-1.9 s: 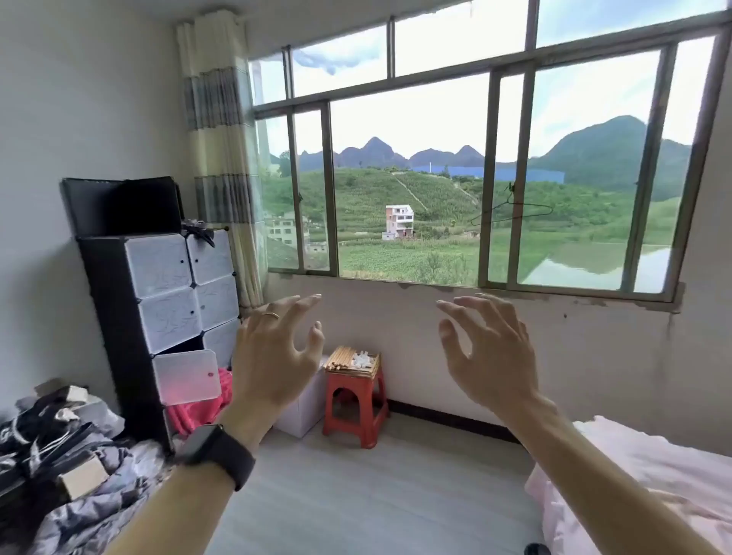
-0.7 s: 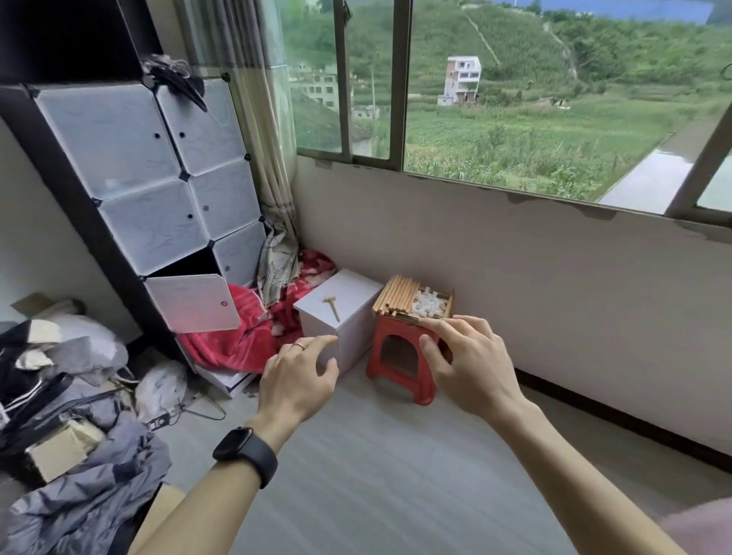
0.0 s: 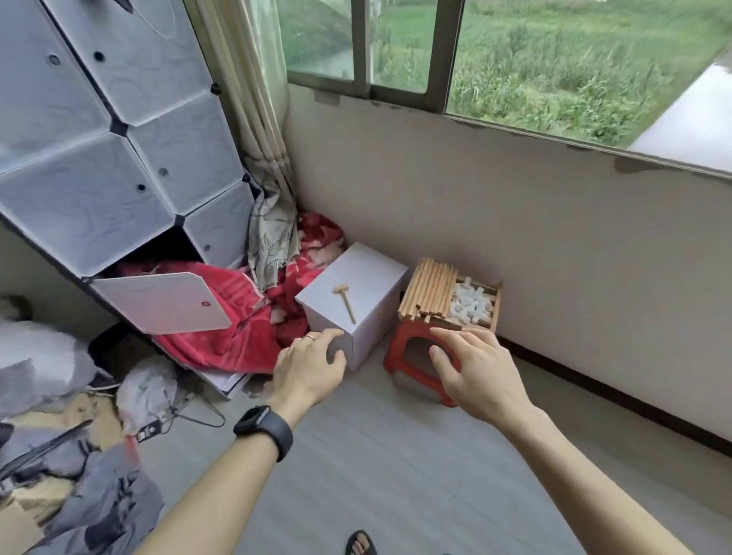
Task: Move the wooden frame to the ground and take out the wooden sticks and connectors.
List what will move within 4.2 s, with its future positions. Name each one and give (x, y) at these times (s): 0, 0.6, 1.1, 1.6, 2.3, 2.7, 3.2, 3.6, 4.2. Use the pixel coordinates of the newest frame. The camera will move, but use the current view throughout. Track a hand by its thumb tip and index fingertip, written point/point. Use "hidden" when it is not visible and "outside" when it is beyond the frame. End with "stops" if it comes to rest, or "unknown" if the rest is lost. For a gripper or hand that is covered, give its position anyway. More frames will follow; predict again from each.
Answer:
small wooden mallet: (344, 300) (344, 300) (344, 300) (343, 298) (449, 279) (448, 301) stops
left hand: (339, 351)/(342, 330) (364, 268)/(364, 262) (356, 287)/(351, 286) (350, 301)/(341, 302) (440, 282)/(439, 283) (423, 283)/(423, 278) (427, 282)/(408, 284) (423, 275)/(413, 284) (412, 279)/(414, 288)
right hand: (434, 348)/(432, 327) (430, 258)/(430, 254) (414, 271)/(419, 268) (412, 291)/(420, 276) (444, 273)/(441, 278) (447, 293)/(445, 297) (450, 290)/(453, 292) (507, 299)/(508, 309) (498, 302)/(490, 308)

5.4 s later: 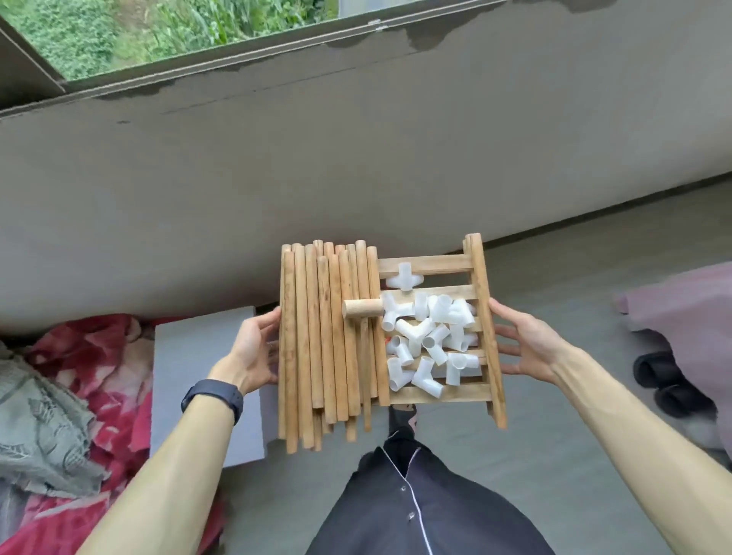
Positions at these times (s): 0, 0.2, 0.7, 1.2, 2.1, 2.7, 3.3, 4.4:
small wooden mallet: (364, 334) (409, 371) (567, 543) outside outside outside outside outside
slatted wooden frame stack: (389, 332) (440, 380) outside outside outside outside outside outside
bundle of wooden sticks: (326, 338) (370, 369) (531, 518) outside outside outside outside outside
bunch of white plastic connectors: (429, 339) (480, 395) outside outside outside outside outside outside
left hand: (282, 312)/(303, 325) (328, 326)/(341, 340) (495, 433)/(489, 449) outside/(682, 550) outside outside outside outside
right hand: (485, 301)/(473, 315) (557, 374)/(535, 380) outside outside outside outside outside outside

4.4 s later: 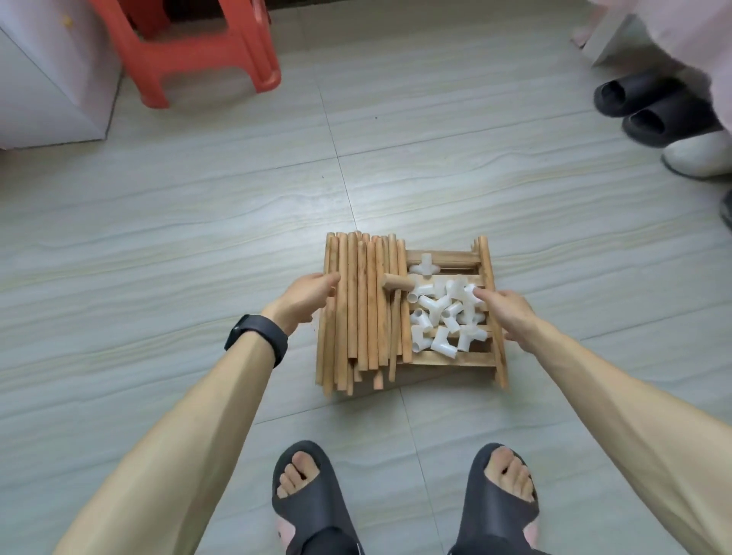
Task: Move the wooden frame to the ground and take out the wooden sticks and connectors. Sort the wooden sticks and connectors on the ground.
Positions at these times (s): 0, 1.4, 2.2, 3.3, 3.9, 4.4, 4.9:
small wooden mallet: (396, 307) (410, 257) (572, 337) (592, 355) stops
slatted wooden frame stack: (412, 310) (436, 263) stops
bundle of wooden sticks: (361, 309) (371, 262) (371, 262) (400, 258) (398, 260) (395, 260) (390, 264)
bunch of white plastic connectors: (447, 315) (470, 261) stops
left hand: (338, 272)/(333, 281) (406, 289)/(400, 291) (406, 319)/(374, 266) (392, 293)/(374, 262) (391, 263)/(362, 250) (381, 262)/(358, 257) (373, 264)/(358, 265)
right hand: (473, 289)/(482, 300) (437, 329)/(433, 278) (566, 357)/(577, 354) (422, 275)/(446, 270) (404, 271)/(423, 269) (405, 268)/(417, 265) (413, 269)/(421, 271)

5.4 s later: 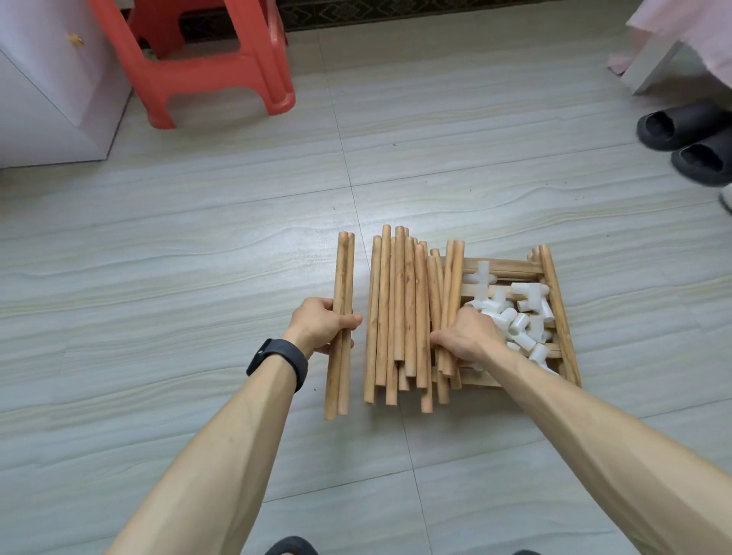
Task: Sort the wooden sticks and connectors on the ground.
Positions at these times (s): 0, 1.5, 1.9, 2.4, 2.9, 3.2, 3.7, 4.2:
bundle of wooden sticks: (400, 318) (256, 391) (251, 382) (224, 382) (227, 389) stops
handful of wooden sticks: hidden (391, 312) (391, 312) (391, 312) (403, 315) (410, 317) (422, 318) (428, 315)
left hand: (361, 319)/(351, 318) (240, 394)/(217, 364) (255, 383)/(218, 367) (217, 390)/(197, 368) (389, 322)/(382, 308) (411, 330)/(401, 312) (402, 325)/(374, 312) (402, 316)/(392, 321)
right hand: (432, 335)/(449, 339) (290, 398)/(299, 380) (282, 411)/(291, 374) (271, 402)/(263, 369) (459, 323)/(468, 331) (410, 311)/(450, 311) (430, 321)/(458, 317) (435, 327)/(454, 323)

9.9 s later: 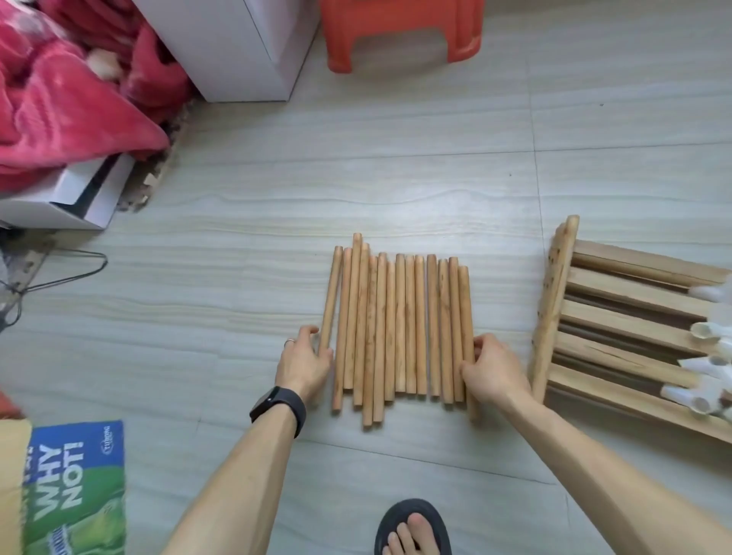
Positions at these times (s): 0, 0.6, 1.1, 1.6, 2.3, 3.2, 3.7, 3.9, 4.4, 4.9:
bundle of wooden sticks: (396, 330) (392, 324) (391, 321) (388, 318) (390, 316) (383, 315) stops
pair of wooden sticks: (463, 336) (456, 328) (454, 325) (452, 324) (452, 323) (438, 319) stops
left hand: (328, 347)/(317, 334) (374, 422)/(364, 342) (361, 417)/(371, 350) (347, 405)/(350, 347) (343, 405)/(340, 341) (348, 356)/(362, 338) (606, 370)/(610, 335) (680, 409)/(682, 350) (710, 404)/outside outside
right hand: (469, 361)/(474, 348) (436, 411)/(443, 340) (441, 406)/(436, 348) (434, 398)/(436, 343) (442, 396)/(437, 348) (467, 373)/(452, 346) (726, 457)/outside outside outside outside

